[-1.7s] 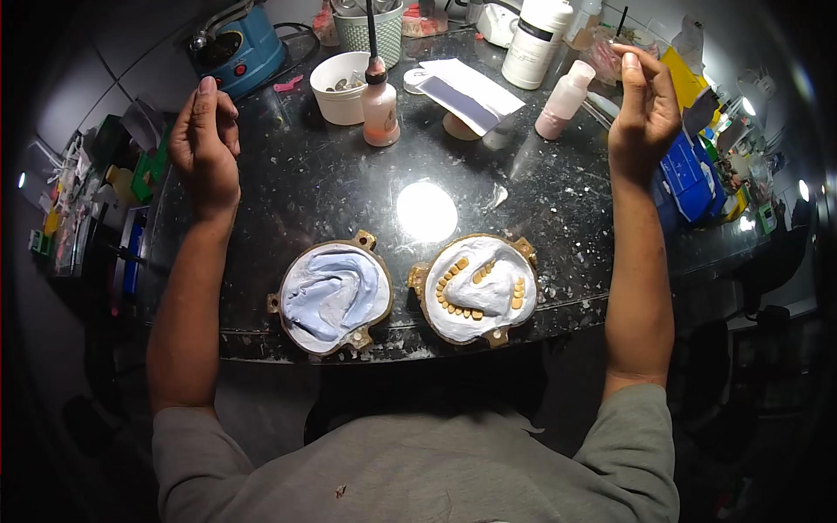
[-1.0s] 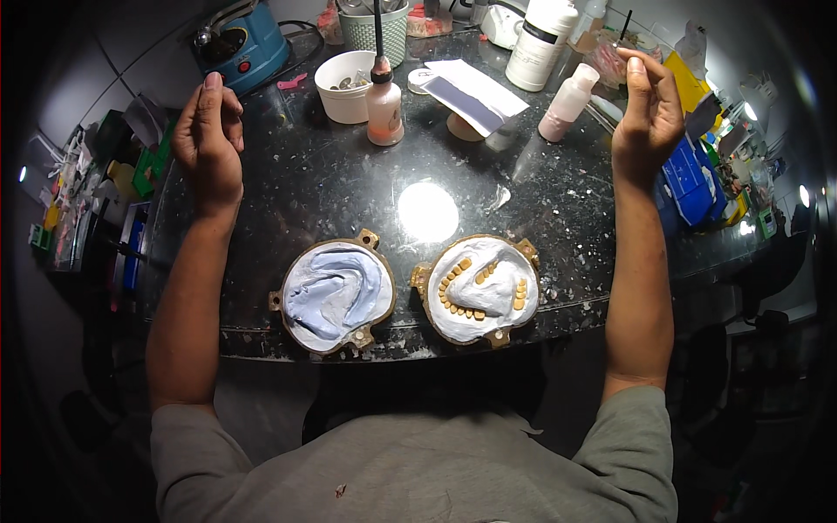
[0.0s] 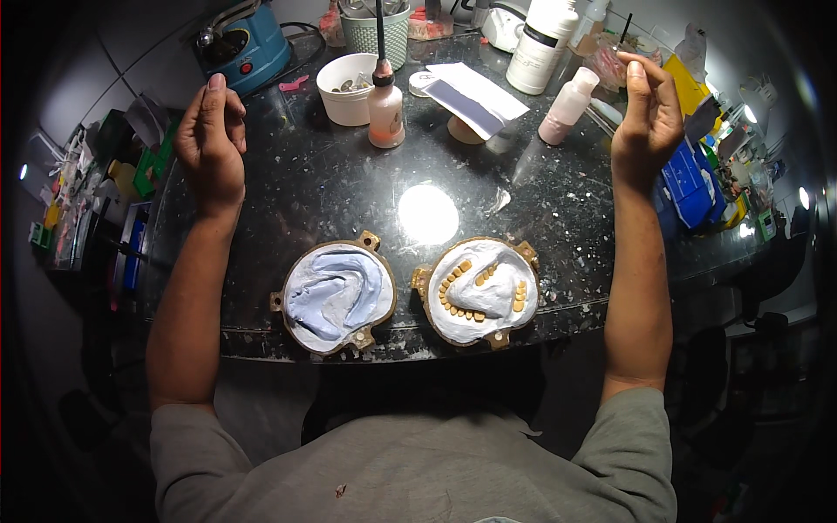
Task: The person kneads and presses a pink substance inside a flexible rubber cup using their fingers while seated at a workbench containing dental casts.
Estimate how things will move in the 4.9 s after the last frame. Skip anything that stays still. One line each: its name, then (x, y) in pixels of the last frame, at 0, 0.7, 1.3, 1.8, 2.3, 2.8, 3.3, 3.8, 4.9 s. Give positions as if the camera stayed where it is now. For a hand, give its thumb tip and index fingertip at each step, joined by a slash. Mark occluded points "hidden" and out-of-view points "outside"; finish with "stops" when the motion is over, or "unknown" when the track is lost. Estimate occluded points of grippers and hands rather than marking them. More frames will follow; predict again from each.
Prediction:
small pink plastic piece: (293, 84) (293, 84) (297, 81) (273, 108) (268, 92) (261, 68) (271, 92) (287, 92) (274, 94)
left hand: (215, 79)/(241, 105) (218, 77)/(242, 108) (294, 108)/(288, 80) (282, 110)/(281, 96) (263, 80)/(264, 73) (263, 65)/(270, 56) (277, 94)/(277, 78) (297, 88)/(305, 78) (287, 86)/(297, 73)

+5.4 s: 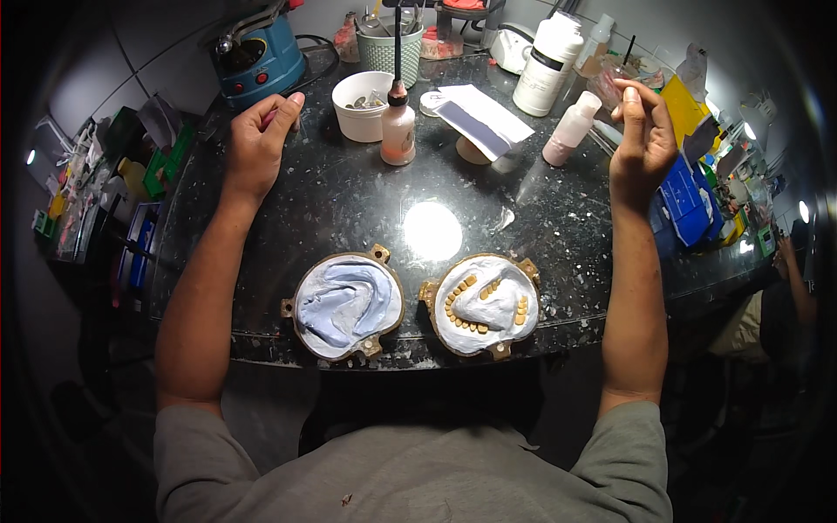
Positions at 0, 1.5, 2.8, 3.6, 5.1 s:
left hand: (297, 93)/(291, 127) (276, 86)/(281, 104) (299, 91)/(292, 112) (292, 98)/(278, 113) (265, 92)/(284, 100)

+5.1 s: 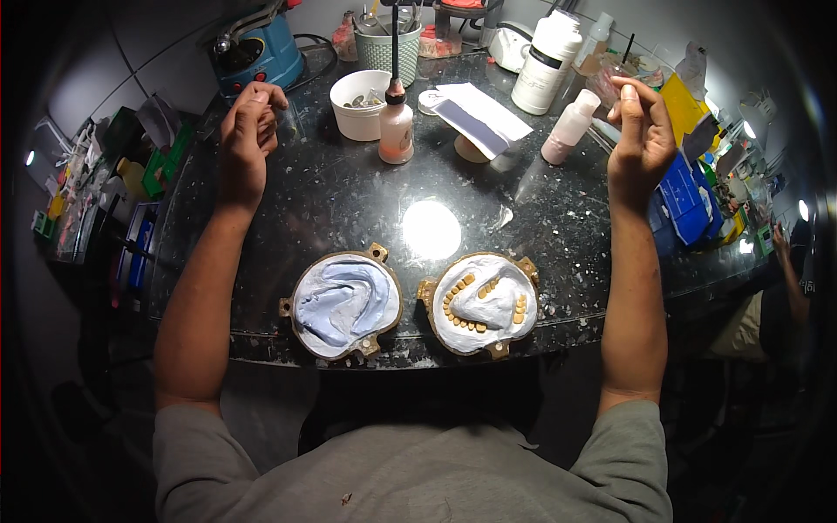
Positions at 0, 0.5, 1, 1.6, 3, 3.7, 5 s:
small pink plastic piece: hidden (264, 112) (260, 105) (265, 97) (312, 117) (279, 97) (283, 88)
left hand: (262, 91)/(281, 100) (288, 90)/(283, 82) (286, 88)/(297, 82) (258, 90)/(282, 81) (305, 103)/(303, 92) (287, 97)/(278, 87) (298, 90)/(289, 68)

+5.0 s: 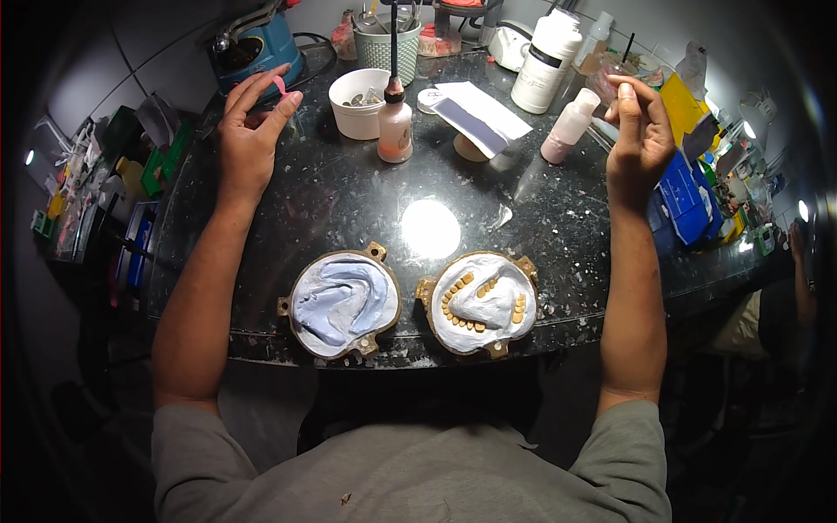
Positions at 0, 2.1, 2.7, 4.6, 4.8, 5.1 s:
left hand: (295, 89)/(286, 66) (287, 92)/(283, 67) (289, 90)/(285, 74) (293, 97)/(282, 76) (292, 96)/(276, 85) (292, 95)/(282, 90)

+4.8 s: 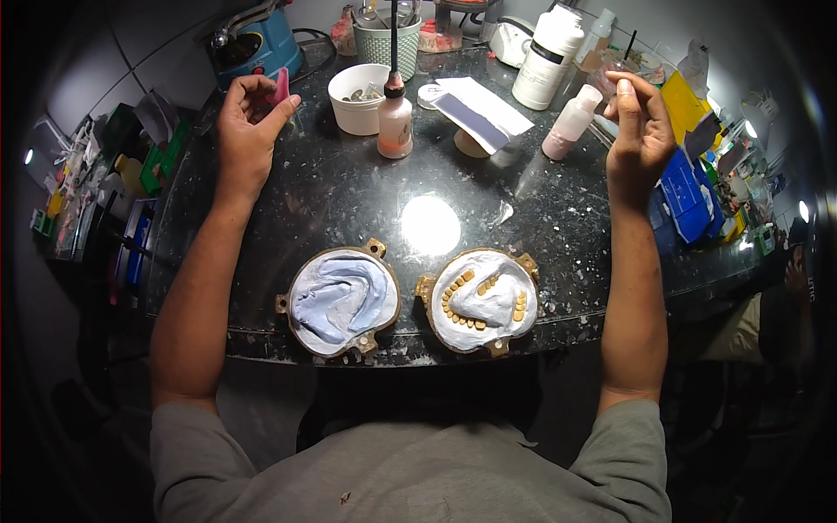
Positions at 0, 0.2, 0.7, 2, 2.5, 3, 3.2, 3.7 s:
small pink plastic piece: (281, 88) (284, 83) (298, 83) (274, 76) (281, 82) (284, 81) (295, 89) (298, 95)
left hand: (294, 92)/(277, 81) (293, 91)/(283, 86) (291, 91)/(284, 79) (287, 81)/(282, 63) (291, 83)/(290, 62) (297, 87)/(290, 61) (296, 86)/(291, 65) (290, 82)/(297, 75)

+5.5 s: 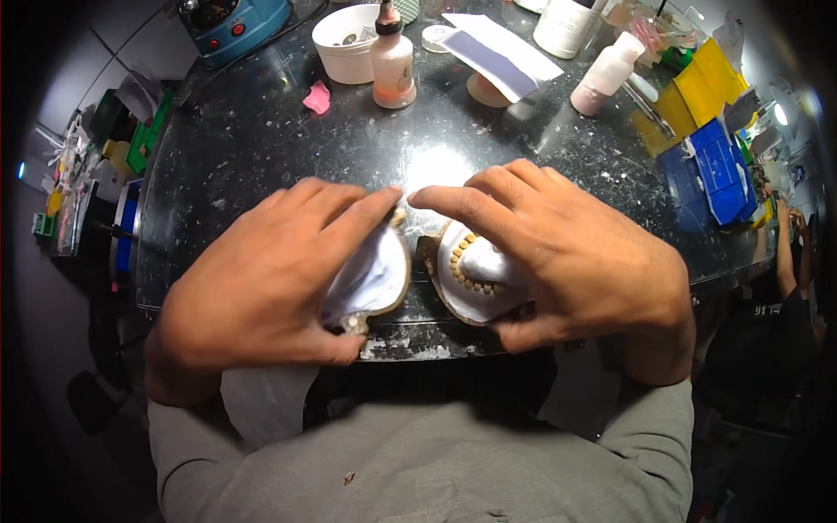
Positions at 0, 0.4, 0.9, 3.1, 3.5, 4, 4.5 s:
brass flask half with blue cast: (362, 272) (347, 252) stops
brass flask half with teeth: (487, 268) (513, 252) stops
folded white paper with dark stripe: (497, 56) (497, 56) (497, 56) (495, 54) (468, 32) (536, 63) (558, 51)
rubber cup with pink substance: (488, 92) (488, 92) (488, 92) (488, 92) (488, 92) (499, 68) (452, 79)
left hand: (351, 342)/(380, 191) (364, 302)/(400, 149) (286, 34)/(287, 50) unknown
right hand: (519, 318)/(437, 201) (525, 281)/(452, 155) (544, 9)/outside (502, 99)/(496, 31) (514, 70)/(495, 21) (496, 82)/(528, 11) (431, 139)/(446, 15)

